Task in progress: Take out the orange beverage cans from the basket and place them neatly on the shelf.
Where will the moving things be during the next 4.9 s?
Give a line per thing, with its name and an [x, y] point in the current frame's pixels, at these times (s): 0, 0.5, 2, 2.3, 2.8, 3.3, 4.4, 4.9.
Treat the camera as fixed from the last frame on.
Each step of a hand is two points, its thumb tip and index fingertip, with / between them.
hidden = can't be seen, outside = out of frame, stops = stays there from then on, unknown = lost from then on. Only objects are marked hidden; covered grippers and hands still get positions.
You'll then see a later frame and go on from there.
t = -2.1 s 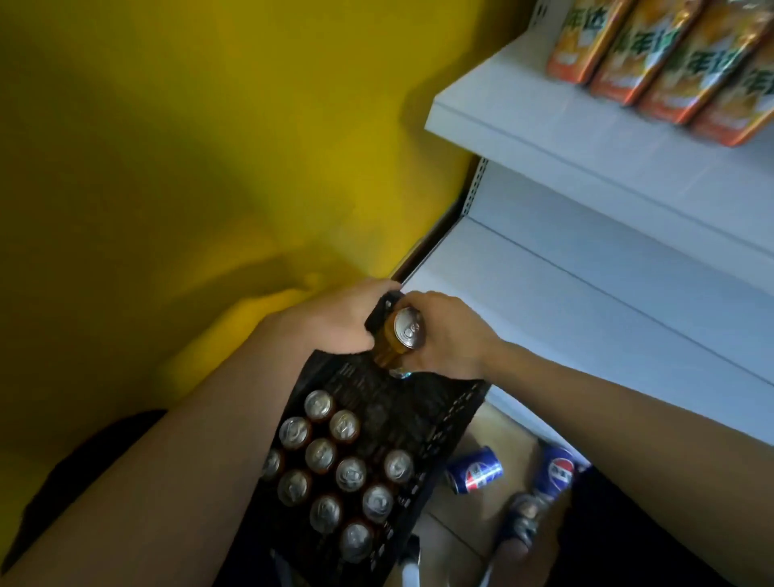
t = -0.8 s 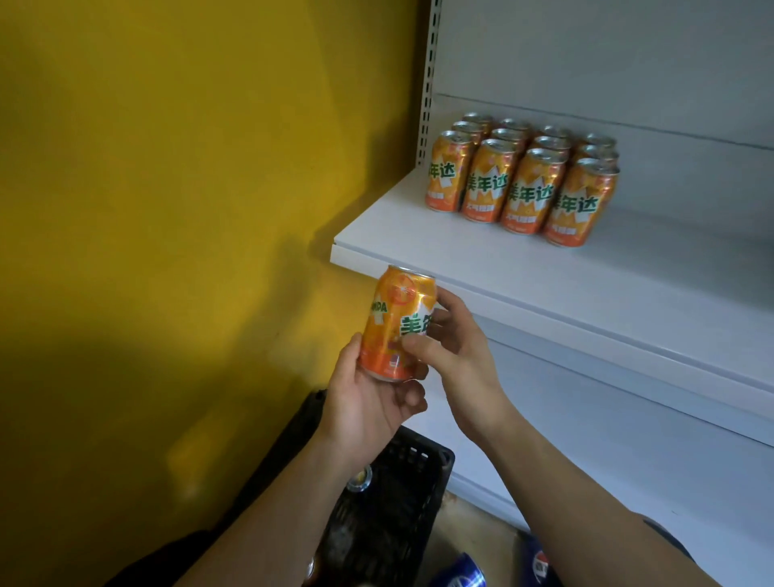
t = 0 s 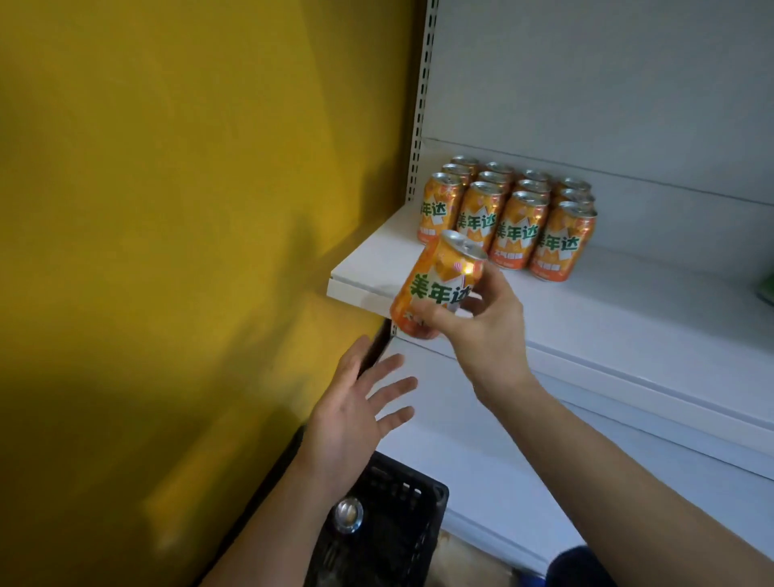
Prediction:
orange Mirinda can: [438, 284] [437, 231] [432, 224] stops
orange Mirinda can: outside outside outside outside outside outside [372, 412] [378, 390]
left hand: [367, 350]/[380, 331] [324, 345]/[332, 324] [318, 464]/[329, 428] [279, 491]/[290, 448] [250, 518]/[263, 470] [248, 509]/[260, 466] [366, 461]/[350, 406] [399, 440]/[367, 377]
right hand: [415, 304]/[451, 264] [417, 244]/[455, 211] [325, 497]/[343, 432] [292, 575]/[294, 508] outside/[284, 582] outside/[291, 567] [363, 445]/[374, 371] [355, 420]/[380, 355]

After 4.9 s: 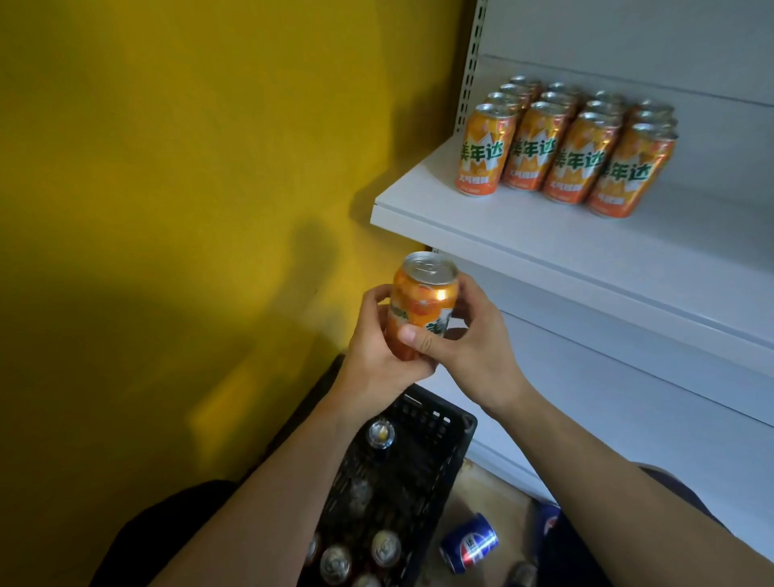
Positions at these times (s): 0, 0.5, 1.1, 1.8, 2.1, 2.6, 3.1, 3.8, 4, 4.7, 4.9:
orange Mirinda can: [421, 306] [470, 274] [523, 169] [530, 163] stops
orange Mirinda can: [301, 489] [301, 489] [301, 489] [301, 489] [301, 489] [301, 489] [298, 490] [312, 480] [327, 439] [375, 312] [387, 307]
left hand: [438, 357]/[409, 297] [459, 322]/[428, 254] [392, 328]/[390, 272] [381, 332]/[384, 277] [359, 345]/[369, 290] [314, 397]/[333, 349] [241, 457]/[265, 411] [244, 449]/[271, 405] [289, 434]/[302, 380] [381, 361]/[356, 315] [399, 356]/[363, 300]
right hand: [399, 329]/[425, 274] [439, 300]/[476, 253] [484, 174]/[543, 159] [482, 184]/[561, 162] [389, 327]/[436, 283] [321, 415]/[342, 370] [305, 512]/[281, 473] [296, 488]/[283, 465] [308, 443]/[295, 414] [382, 321]/[383, 267] [370, 318]/[393, 267]

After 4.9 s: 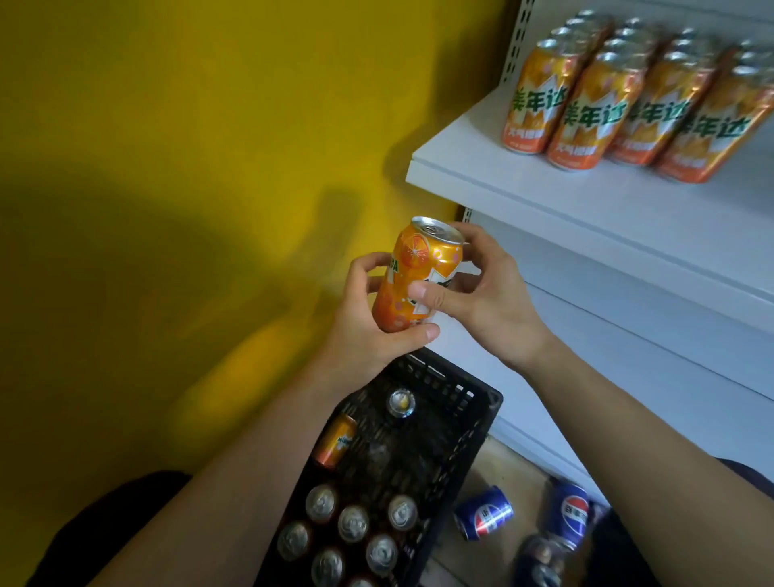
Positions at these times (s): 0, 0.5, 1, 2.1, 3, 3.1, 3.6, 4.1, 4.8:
orange Mirinda can: [417, 275] [461, 244] [599, 167] [645, 137] stops
orange Mirinda can: [403, 513] [403, 513] [403, 513] [403, 513] [403, 513] [397, 512] [396, 498] [411, 364] [438, 293]
left hand: [435, 328]/[397, 265] [464, 290]/[440, 231] [465, 268]/[455, 216] [432, 294]/[451, 260] [362, 398]/[379, 365] [363, 399]/[379, 364] [373, 391]/[390, 360] [396, 412]/[399, 329] [455, 342]/[429, 280]
right hand: [408, 284]/[433, 229] [444, 272]/[477, 210] [564, 189]/[639, 137] [599, 178]/[668, 153] [386, 502]/[373, 455] [397, 515]/[379, 470] [386, 502]/[383, 484] [401, 375]/[405, 330] [438, 316]/[444, 278]

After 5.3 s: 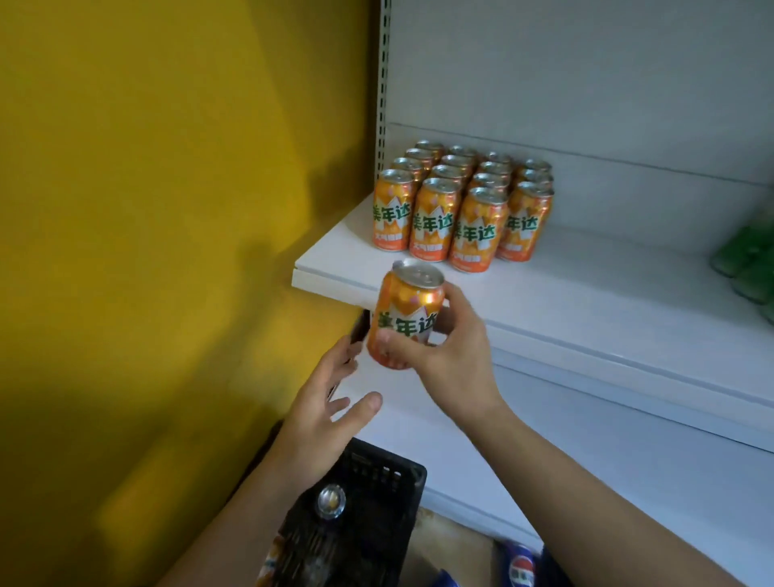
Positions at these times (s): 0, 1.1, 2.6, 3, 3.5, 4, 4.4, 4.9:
orange Mirinda can: [405, 313] [524, 241] stops
orange Mirinda can: [271, 560] [271, 560] [290, 523] [265, 430] [284, 458] [314, 407] [331, 371] [382, 234]
left hand: [382, 394]/[357, 334] [352, 402]/[347, 357] [303, 532]/[284, 499] [287, 451]/[267, 390] [307, 505]/[248, 398] [306, 457]/[293, 398] [286, 404]/[287, 369] [235, 356]/[231, 388]
right hand: [380, 335]/[413, 287] [473, 284]/[538, 244] [306, 507]/[310, 472] [279, 426]/[294, 382] [254, 487]/[270, 419] [308, 440]/[307, 379] [310, 401]/[338, 339] [362, 246]/[401, 214]

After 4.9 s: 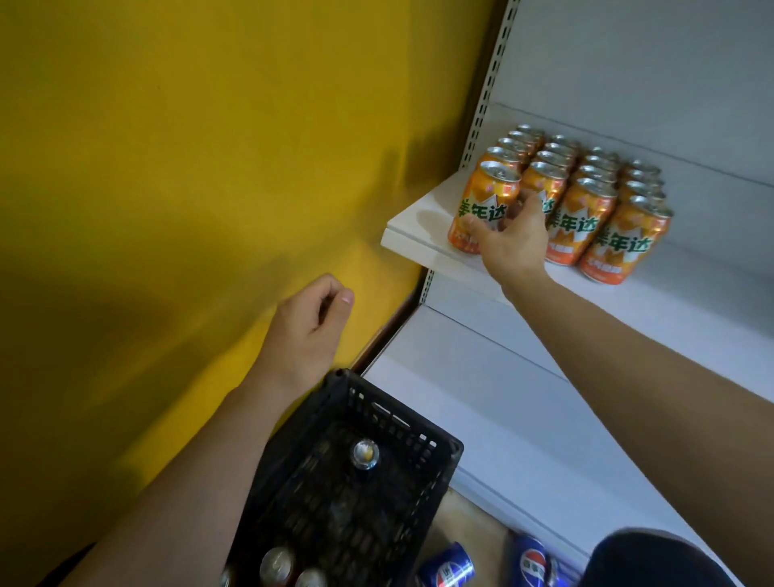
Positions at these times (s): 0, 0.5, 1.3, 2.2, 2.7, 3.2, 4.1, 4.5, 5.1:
orange Mirinda can: [277, 566] [277, 566] [277, 566] [277, 566] [277, 566] [277, 566] [277, 566] [278, 569] [282, 528]
orange Mirinda can: outside outside outside outside outside outside outside outside [358, 527]
left hand: [349, 290]/[338, 319] [353, 296]/[345, 323] [373, 309]/[367, 331] [380, 319]/[374, 340] [383, 320]/[377, 341] [376, 326]/[372, 344] [292, 555]/[299, 527] outside/[301, 545] [291, 548]/[296, 512]
right hand: [465, 216]/[507, 191] [468, 209]/[511, 188] [459, 213]/[501, 180] [478, 204]/[510, 164] [476, 201]/[506, 159] [479, 220]/[532, 171] [329, 566]/[338, 507] outside/[324, 586] [340, 540]/[351, 528]

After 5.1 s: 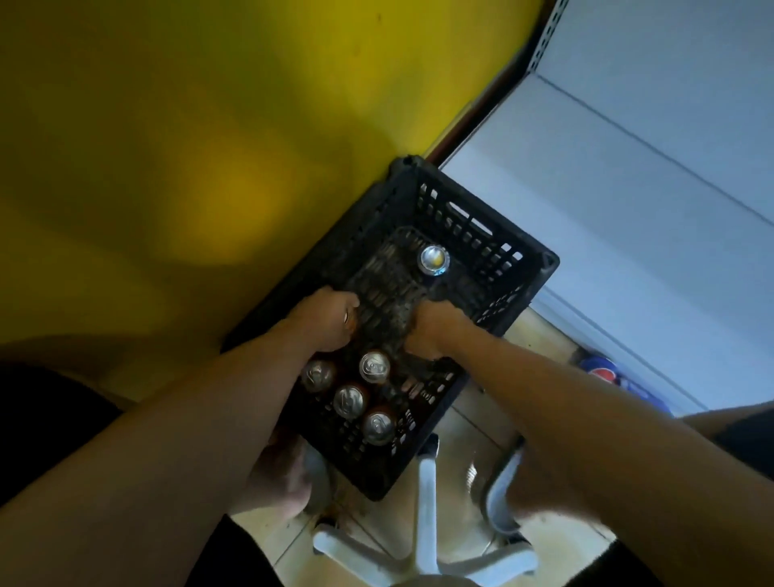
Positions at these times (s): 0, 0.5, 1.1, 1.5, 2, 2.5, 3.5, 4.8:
orange Mirinda can: [345, 320] [366, 150] [539, 0] outside [687, 5] outside outside outside
orange Mirinda can: [422, 329] [525, 170] outside outside outside outside outside outside
left hand: [354, 338]/[358, 307] [338, 117]/[350, 161] [575, 19]/[523, 33] outside outside outside outside outside
right hand: [403, 338]/[415, 328] [540, 147]/[528, 144] [734, 16]/[703, 30] outside outside outside outside outside

